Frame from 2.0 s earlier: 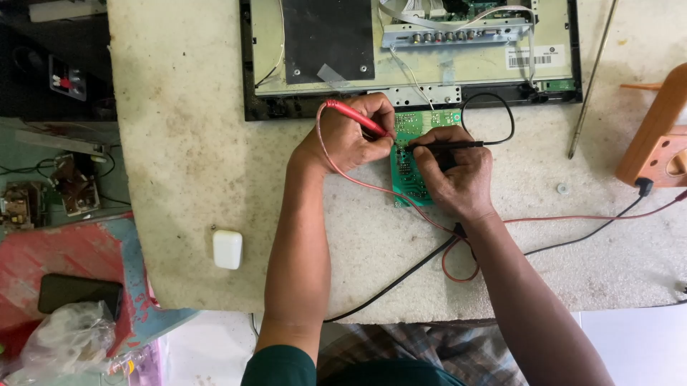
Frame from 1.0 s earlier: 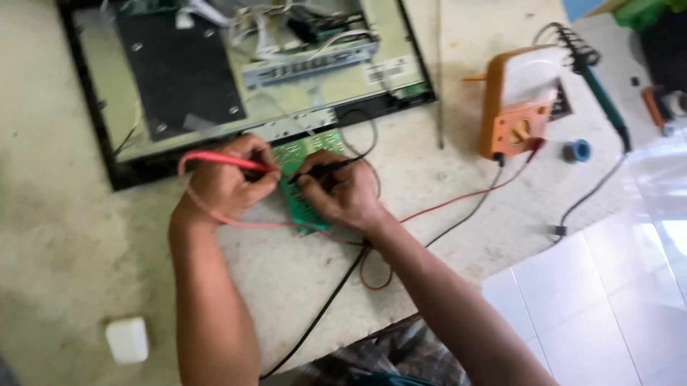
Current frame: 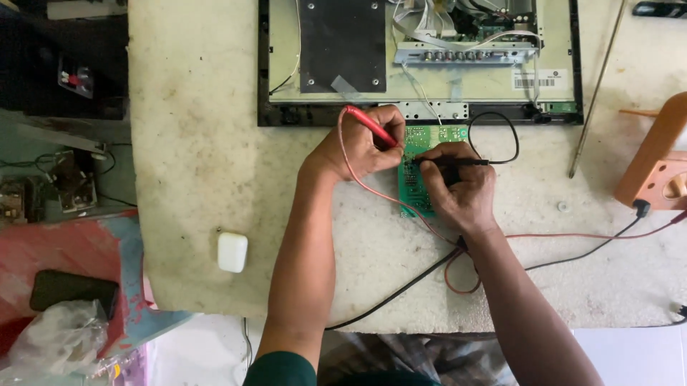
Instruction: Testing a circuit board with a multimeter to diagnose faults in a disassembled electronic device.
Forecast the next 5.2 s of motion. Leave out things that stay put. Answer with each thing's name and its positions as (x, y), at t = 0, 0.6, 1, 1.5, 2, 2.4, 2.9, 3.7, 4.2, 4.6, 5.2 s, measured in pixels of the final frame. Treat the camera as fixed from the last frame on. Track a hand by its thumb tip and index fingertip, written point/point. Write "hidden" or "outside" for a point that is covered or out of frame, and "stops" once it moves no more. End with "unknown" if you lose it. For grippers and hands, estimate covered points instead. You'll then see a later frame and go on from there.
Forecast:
red multimeter probe: (375, 128) (375, 126) (365, 126) (363, 125) (366, 127) (367, 125) (369, 122) (368, 122) (353, 125) (355, 121) (367, 122)
left hand: (405, 156)/(400, 145) (405, 154)/(399, 144) (399, 152)/(394, 142) (400, 151)/(393, 141) (400, 153)/(395, 141) (403, 150)/(397, 139) (407, 147)/(398, 139) (404, 147)/(398, 139) (394, 149)/(387, 136) (386, 149)/(384, 134) (403, 148)/(397, 138)

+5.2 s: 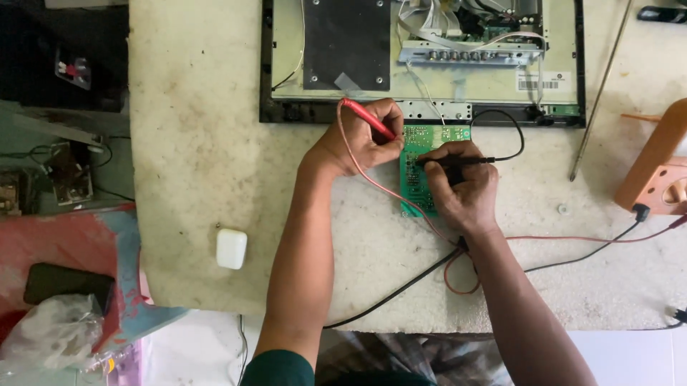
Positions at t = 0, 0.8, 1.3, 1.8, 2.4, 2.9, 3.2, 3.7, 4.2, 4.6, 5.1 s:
red multimeter probe: (371, 120) (372, 128) (373, 129) (373, 128) (373, 130) (371, 130) (370, 132) (361, 134) (363, 132) (369, 131) (372, 130)
left hand: (407, 147)/(401, 137) (402, 160)/(403, 149) (401, 162)/(403, 150) (402, 162)/(404, 150) (401, 163)/(403, 151) (401, 165)/(403, 152) (399, 166)/(403, 152) (395, 161)/(398, 144) (395, 161)/(397, 146) (400, 165)/(401, 149) (401, 164)/(404, 152)

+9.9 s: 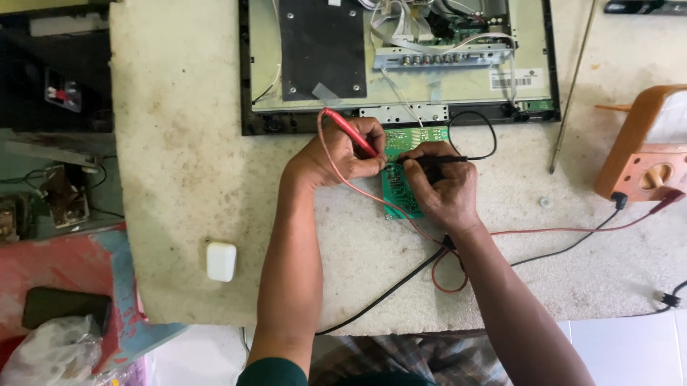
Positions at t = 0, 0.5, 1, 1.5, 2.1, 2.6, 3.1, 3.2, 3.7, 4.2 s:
red multimeter probe: (353, 134) (348, 137) (350, 137) (349, 135) (355, 130) (356, 131) (365, 120) stops
left hand: (384, 167)/(384, 153) (383, 171)/(380, 157) (386, 167)/(384, 153) (385, 165)/(381, 150) (390, 163)/(384, 150) (388, 163)/(386, 150) (396, 156)/(389, 145) (396, 154)/(389, 143) (399, 154)/(389, 147) (392, 156)/(384, 148)

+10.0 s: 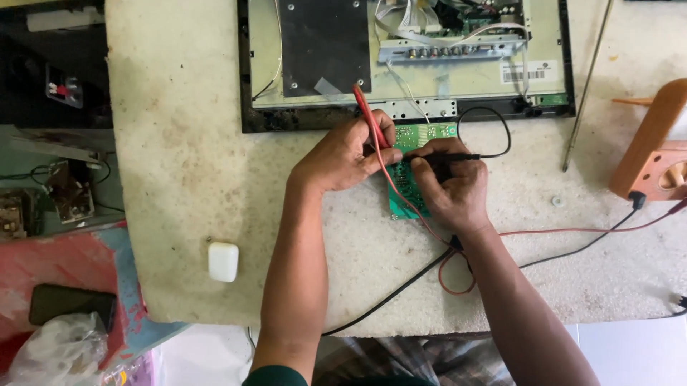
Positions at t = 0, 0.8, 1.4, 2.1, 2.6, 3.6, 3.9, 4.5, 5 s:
red multimeter probe: (371, 119) (341, 168) (335, 183) (345, 179) (351, 182) (343, 181) (344, 180) (345, 181) (336, 182)
black multimeter probe: (442, 158) (461, 190) (467, 202) (467, 192) (476, 185) (444, 185) (443, 185) (440, 185) (437, 189)
left hand: (402, 155)/(390, 145) (377, 170)/(364, 162) (373, 173)/(370, 166) (380, 171)/(378, 165) (382, 176)/(381, 175) (378, 175)/(375, 174) (378, 175)/(375, 173) (378, 175)/(376, 175) (373, 172)/(368, 172)
right hand: (416, 160)/(418, 156) (429, 186)/(442, 179) (431, 194)/(440, 187) (437, 183)/(448, 180) (448, 177)/(460, 175) (413, 183)/(424, 177) (412, 183)/(423, 178) (410, 183)/(420, 179) (413, 191)/(419, 182)

